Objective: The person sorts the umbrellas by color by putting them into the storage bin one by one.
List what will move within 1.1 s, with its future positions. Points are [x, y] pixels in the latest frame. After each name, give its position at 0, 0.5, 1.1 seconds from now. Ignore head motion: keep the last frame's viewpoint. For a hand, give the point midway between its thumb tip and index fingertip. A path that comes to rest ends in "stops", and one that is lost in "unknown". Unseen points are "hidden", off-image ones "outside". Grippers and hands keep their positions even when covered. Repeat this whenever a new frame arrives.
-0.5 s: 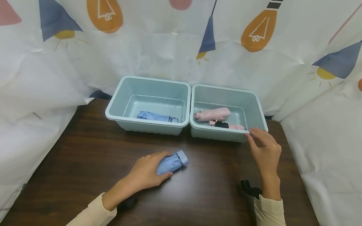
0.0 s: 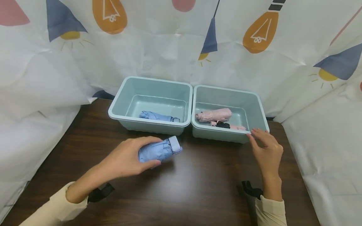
light blue folded umbrella with a wide flat handle: [154, 153] [145, 115] [146, 85]
left hand: [154, 154] [146, 111] [149, 82]

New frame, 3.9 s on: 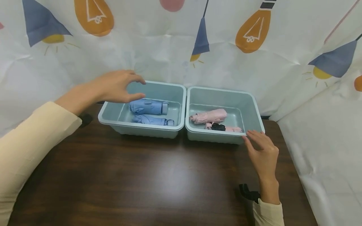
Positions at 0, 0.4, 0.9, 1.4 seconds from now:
left hand: [138, 91] [131, 93] [121, 106] [107, 128]

